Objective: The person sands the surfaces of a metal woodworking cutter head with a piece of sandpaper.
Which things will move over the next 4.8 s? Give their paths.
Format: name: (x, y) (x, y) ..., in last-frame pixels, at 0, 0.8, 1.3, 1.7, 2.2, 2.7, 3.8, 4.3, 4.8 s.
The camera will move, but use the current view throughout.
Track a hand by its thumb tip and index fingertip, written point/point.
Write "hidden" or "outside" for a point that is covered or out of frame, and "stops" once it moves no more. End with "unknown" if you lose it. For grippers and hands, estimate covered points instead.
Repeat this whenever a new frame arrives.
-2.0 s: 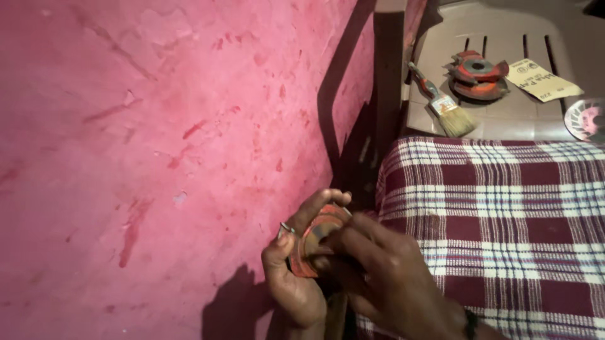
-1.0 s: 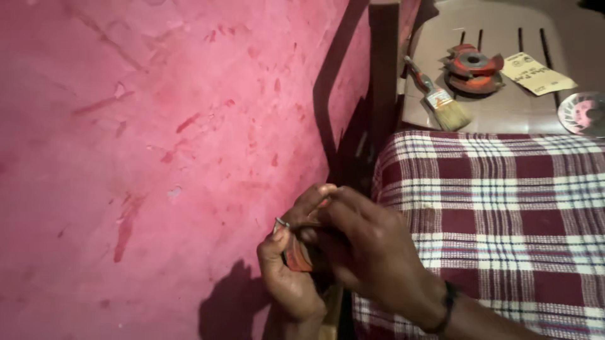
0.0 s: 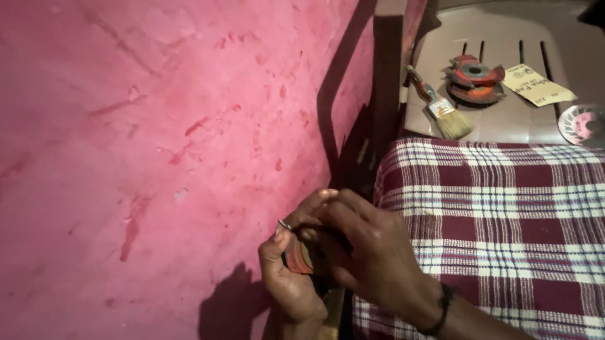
folded brown sandpaper piece: (317, 229) (326, 254) (321, 237) (331, 259) (315, 227) (331, 255) (367, 232) (344, 258) (334, 254)
right hand: (322, 240)/(324, 219) (317, 266)/(319, 246) (315, 245)/(320, 229) (315, 265)/(327, 249) (321, 240)/(325, 221) (324, 265)/(326, 247) (360, 243)/(352, 237) (334, 269)/(336, 248) (323, 269)/(324, 248)

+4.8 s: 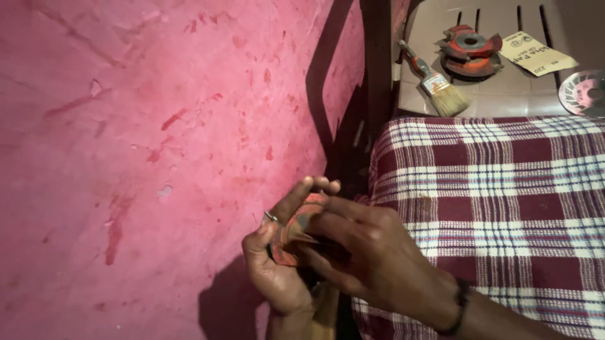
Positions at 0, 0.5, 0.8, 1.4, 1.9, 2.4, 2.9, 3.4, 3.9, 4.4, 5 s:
folded brown sandpaper piece: (320, 244) (330, 252) (330, 255) (329, 245) (319, 224) (332, 245) (318, 222) (329, 244) (316, 224) (327, 247) (312, 224)
right hand: (308, 260)/(309, 238) (320, 266)/(312, 243) (316, 265)/(313, 242) (316, 256)/(326, 244) (312, 239)/(317, 228) (316, 256)/(323, 243) (308, 233)/(317, 221) (310, 257)/(317, 241) (306, 237)/(317, 225) (309, 260)/(311, 243) (303, 238)/(317, 228)

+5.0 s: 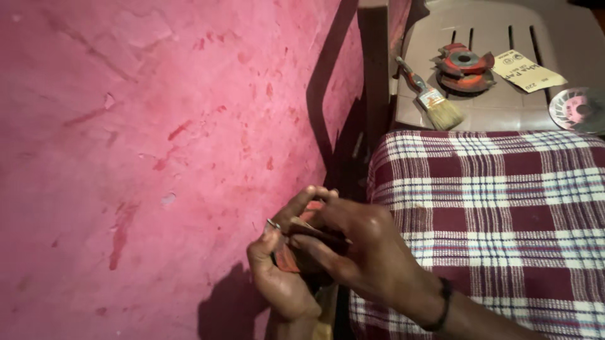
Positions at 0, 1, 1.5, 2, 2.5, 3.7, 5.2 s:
folded brown sandpaper piece: (313, 231) (315, 233) (328, 253) (316, 234) (320, 249) (320, 239) (311, 224)
right hand: (305, 244)/(318, 235) (306, 247)/(312, 234) (313, 265)/(321, 250) (304, 246)/(308, 231) (305, 262)/(311, 246) (306, 248)/(323, 240) (298, 233)/(305, 220)

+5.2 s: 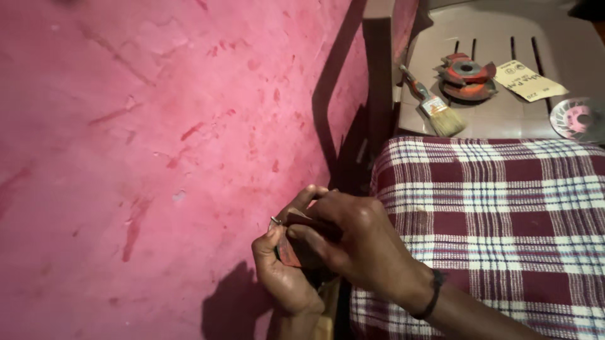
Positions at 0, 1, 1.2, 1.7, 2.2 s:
folded brown sandpaper piece: (312, 225) (396, 180) (396, 179) (396, 181) (400, 208)
left hand: (270, 231)/(315, 192) (267, 233)/(300, 189) (266, 234)/(299, 189) (267, 235)/(301, 190) (261, 229)/(296, 186)
right hand: (300, 234)/(306, 221) (391, 180)/(388, 179) (391, 178)/(386, 178) (389, 180)/(387, 186) (391, 220)/(378, 201)

